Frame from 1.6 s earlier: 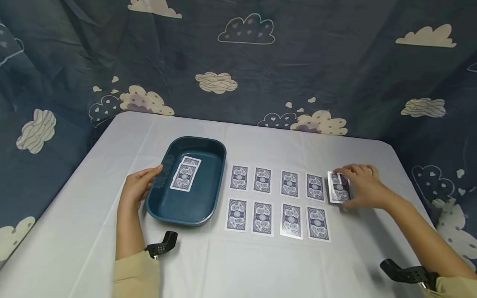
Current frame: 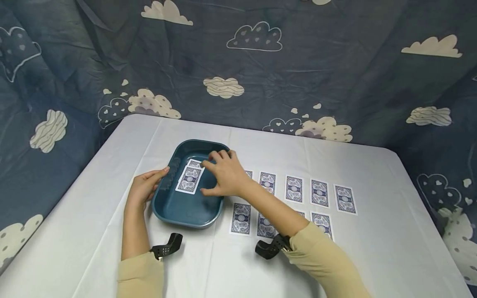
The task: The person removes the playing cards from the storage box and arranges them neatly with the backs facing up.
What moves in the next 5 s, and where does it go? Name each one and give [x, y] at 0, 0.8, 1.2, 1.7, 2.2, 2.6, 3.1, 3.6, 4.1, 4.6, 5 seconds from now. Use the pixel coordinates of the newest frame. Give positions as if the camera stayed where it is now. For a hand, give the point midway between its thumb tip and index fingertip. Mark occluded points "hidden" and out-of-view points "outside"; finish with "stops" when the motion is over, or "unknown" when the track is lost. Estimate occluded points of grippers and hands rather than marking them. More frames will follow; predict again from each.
blue-backed playing card: [189, 180] [186, 183] [185, 187] [185, 192] [178, 204] [178, 205] [194, 174] [307, 186] [355, 233] [352, 235] [352, 235]
right hand: [209, 176] [192, 182] [193, 183] [195, 190] [188, 200] [185, 202] [201, 174] [310, 186] [356, 232] [331, 208] [262, 173]

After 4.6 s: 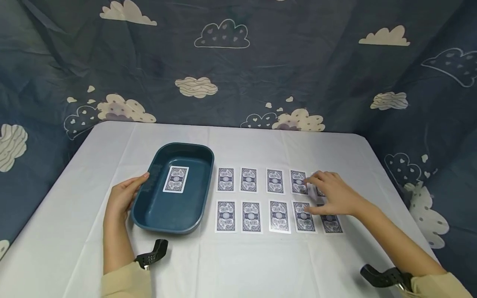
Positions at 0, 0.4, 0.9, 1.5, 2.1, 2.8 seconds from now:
blue-backed playing card: [176, 179] [176, 179] [176, 179] [162, 180] [161, 167] [328, 171]
right hand: [309, 196] [240, 169] [176, 183] [181, 181] [184, 170] [332, 173]

